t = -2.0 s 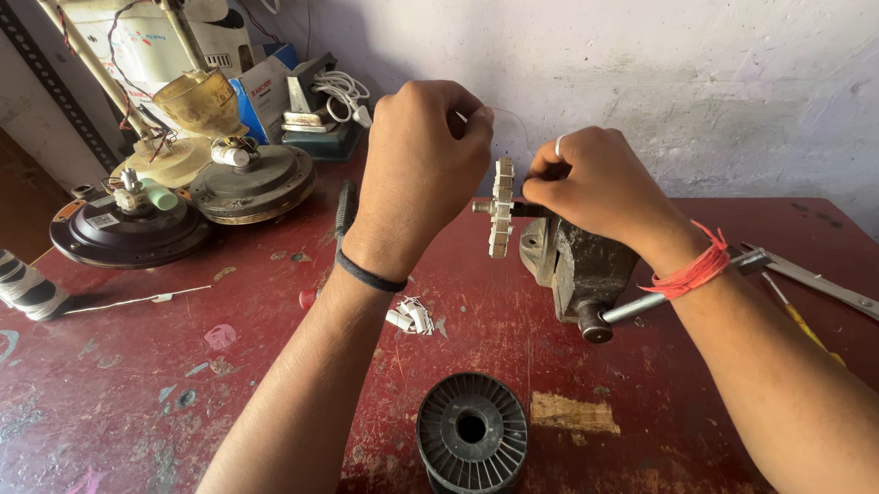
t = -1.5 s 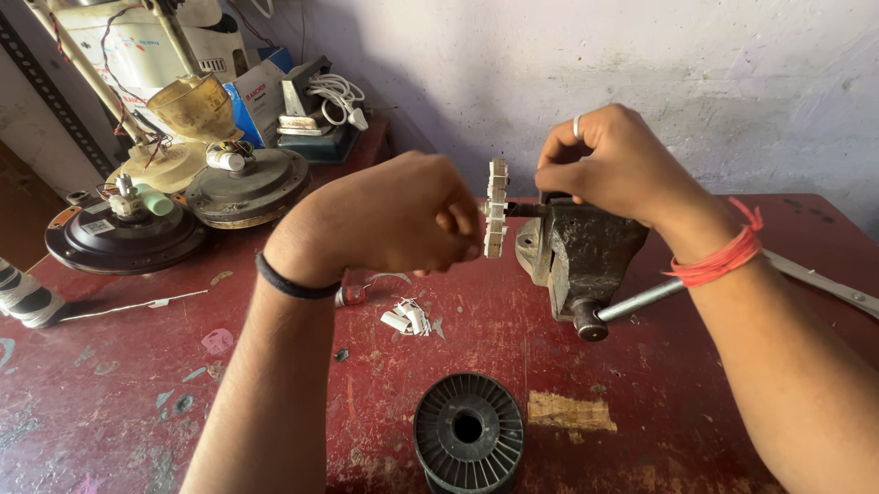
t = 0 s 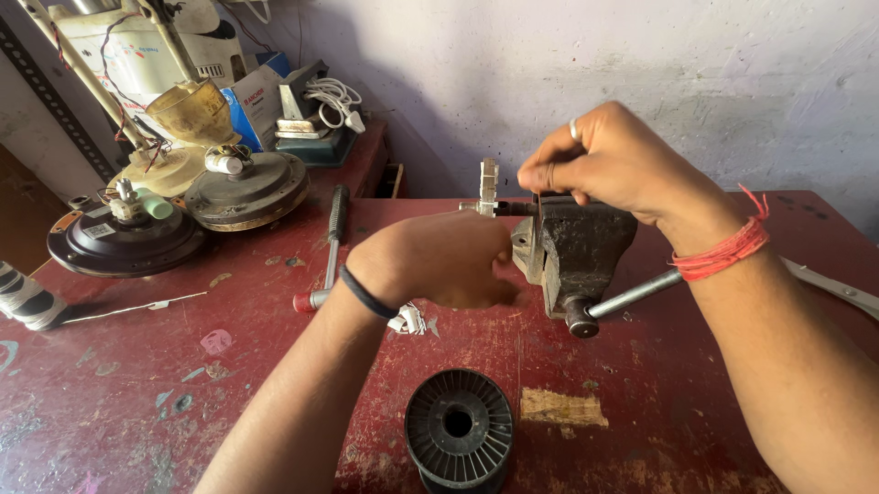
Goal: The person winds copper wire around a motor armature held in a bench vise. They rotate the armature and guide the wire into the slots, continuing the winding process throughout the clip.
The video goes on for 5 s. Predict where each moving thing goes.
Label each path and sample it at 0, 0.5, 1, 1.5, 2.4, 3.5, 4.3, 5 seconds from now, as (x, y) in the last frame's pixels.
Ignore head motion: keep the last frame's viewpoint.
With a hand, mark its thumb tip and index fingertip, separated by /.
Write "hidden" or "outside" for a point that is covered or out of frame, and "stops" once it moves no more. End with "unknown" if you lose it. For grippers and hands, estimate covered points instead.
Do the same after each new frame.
thin copper wire: (516, 220) (539, 190) (539, 198) (538, 229) (530, 218) (516, 213) stops
left hand: (517, 298)/(504, 289) (567, 192)/(571, 209) (558, 201)/(564, 211) (522, 280)/(510, 317) (529, 227)/(546, 232) (530, 224)/(536, 214) (529, 217)/(535, 210) (524, 231)/(529, 246)
right hand: (527, 180)/(527, 175) (536, 177)/(539, 172) (536, 191)/(540, 186) (561, 170)/(567, 161) (540, 191)/(531, 177) (537, 191)/(518, 187) (538, 189)/(517, 188) (526, 197)/(510, 178)

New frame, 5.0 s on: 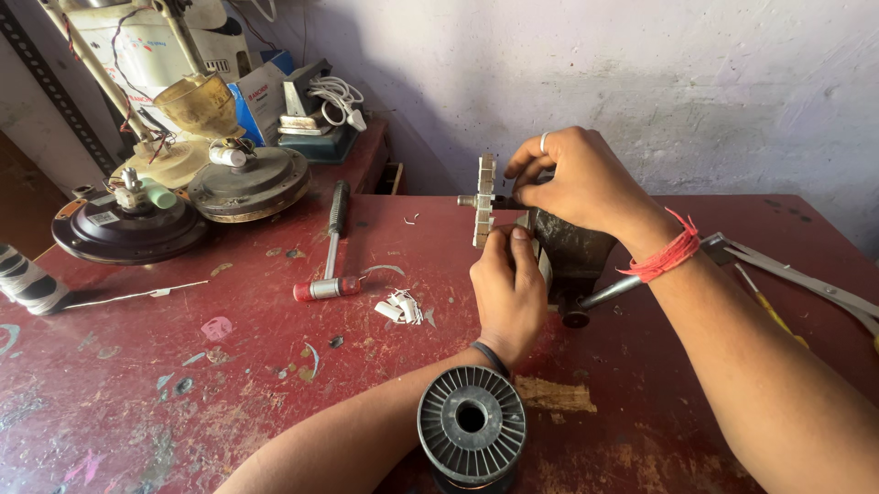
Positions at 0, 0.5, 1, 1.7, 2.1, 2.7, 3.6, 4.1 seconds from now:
thin copper wire: (510, 213) (517, 197) (521, 186) (513, 203) (521, 199) stops
left hand: (520, 226)/(525, 242) (521, 219)/(522, 197) (530, 201)/(530, 202) (494, 174)/(501, 158) (516, 207)/(507, 200) (518, 201)/(511, 195) stops
right hand: (523, 194)/(507, 175) (527, 204)/(510, 182) (524, 195)/(508, 180) (526, 196)/(518, 185) (523, 188)/(523, 185) stops

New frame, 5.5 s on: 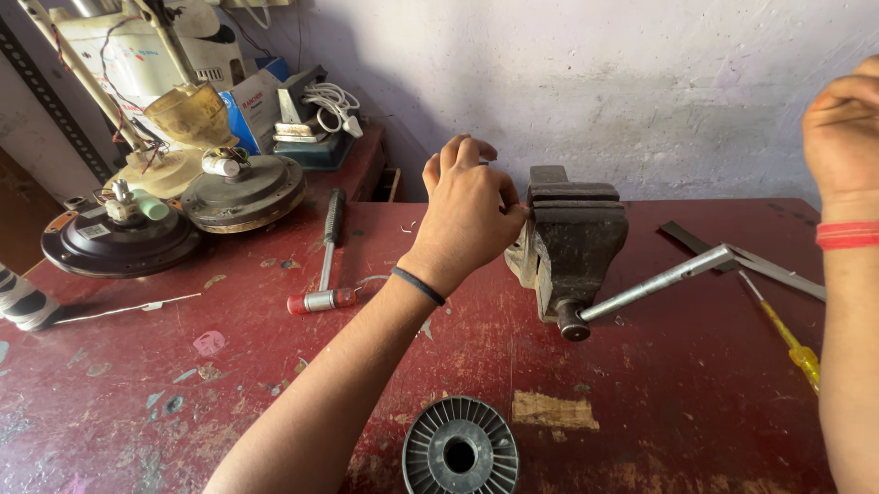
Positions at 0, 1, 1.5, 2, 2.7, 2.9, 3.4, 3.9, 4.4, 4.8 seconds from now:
left hand: (514, 210)/(505, 211) (500, 207)/(501, 206) (495, 209)/(497, 207) (501, 205)/(498, 205) (499, 205)/(503, 203) (498, 211)/(505, 208) (500, 209)/(505, 208) (501, 209)/(502, 209) (509, 213)/(504, 210) (506, 206)/(502, 207)

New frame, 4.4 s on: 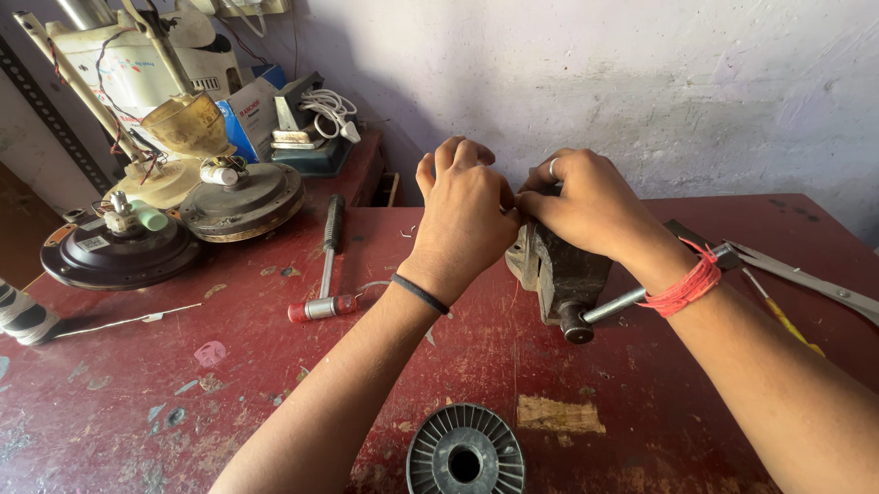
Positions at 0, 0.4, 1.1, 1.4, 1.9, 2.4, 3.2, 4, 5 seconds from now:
thin copper wire: (518, 210) (518, 209) (519, 211) (515, 203) (514, 218) (509, 199) (509, 230) (473, 269) (496, 204)
left hand: (509, 215)/(504, 213) (505, 208)/(502, 210) (509, 209)/(504, 205) (509, 206)/(504, 207) (505, 205)/(501, 207) (497, 181)/(492, 183) (532, 296)/(504, 298) (468, 179)/(440, 205) (473, 156)/(455, 182)

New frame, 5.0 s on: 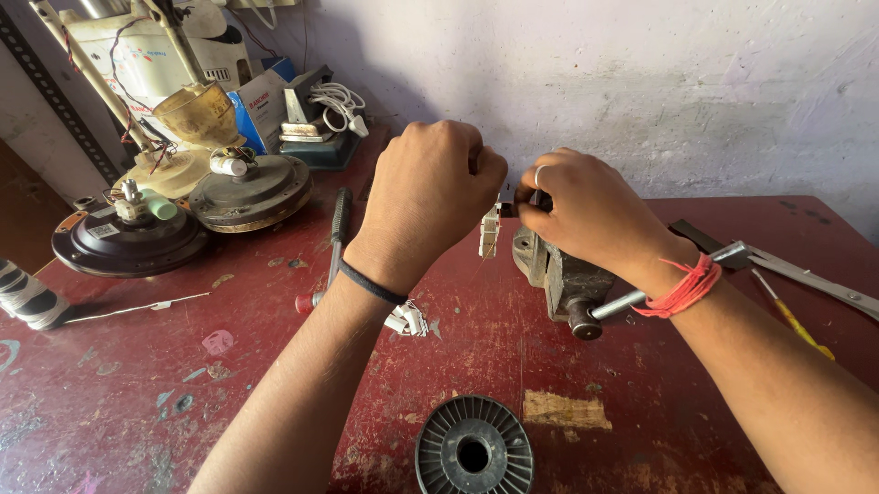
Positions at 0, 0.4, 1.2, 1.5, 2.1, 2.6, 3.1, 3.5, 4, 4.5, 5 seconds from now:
thin copper wire: (505, 199) (505, 200) (505, 198) (505, 199) (504, 198) (506, 196) (505, 198) (475, 257) (469, 250) (457, 249) (453, 186)
left hand: (485, 151)/(465, 176) (486, 150)/(470, 178) (483, 152)/(466, 180) (485, 153)/(467, 179) (482, 151)/(465, 179) (482, 149)/(466, 174) (484, 149)/(466, 176) (485, 152)/(469, 176) (484, 153)/(468, 175) (478, 158)/(462, 175) (426, 165)/(448, 152)
right hand: (528, 203)/(532, 202) (539, 213)/(523, 196) (533, 207)/(520, 198) (536, 208)/(518, 203) (535, 208)/(538, 206) (540, 213)/(536, 204) (532, 207)/(528, 203) (533, 213)/(526, 204) (530, 203)/(522, 198) (533, 215)/(539, 204) (523, 268)/(579, 164)

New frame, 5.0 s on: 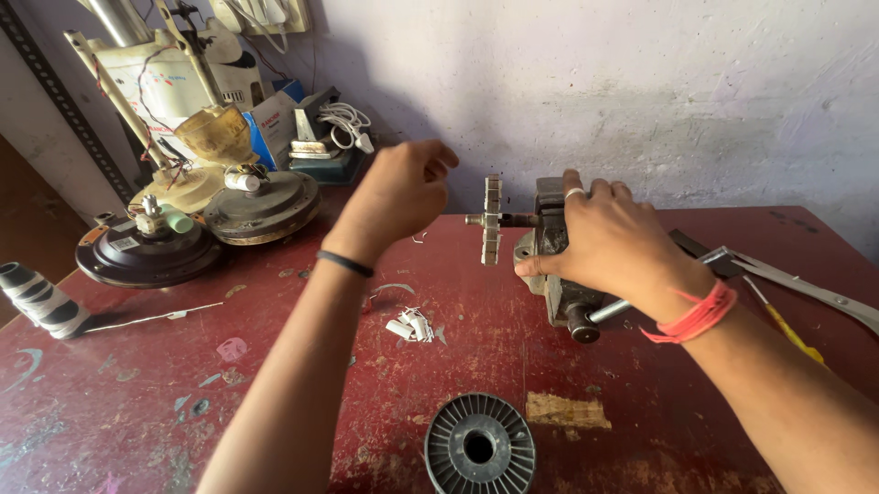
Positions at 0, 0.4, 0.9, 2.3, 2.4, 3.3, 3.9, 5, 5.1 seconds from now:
slotted round motor armature: (492, 220) (492, 220) (540, 253) (610, 245) stops
metal bench vise: (567, 285) (567, 282) (580, 254) (539, 235) (529, 268) stops
thin copper wire: (456, 199) (464, 212) (523, 320) (671, 182) (685, 169) (655, 215) (648, 196) (643, 186) (639, 187)
left hand: (430, 179)/(451, 167) (435, 209)/(460, 184) (483, 187)/(507, 189) (487, 251)/(495, 208) (510, 228)/(518, 191) (617, 196)/(643, 161) (619, 189)/(631, 163) (621, 183)/(653, 145) (619, 186)/(649, 144)
right hand: (524, 277)/(576, 177) (541, 273)/(568, 195) (591, 272)/(554, 180) (683, 170)/(687, 139) (716, 155)/(724, 170) (668, 211)/(680, 228) (665, 179)/(660, 196) (659, 178)/(654, 189) (651, 178)/(644, 182)

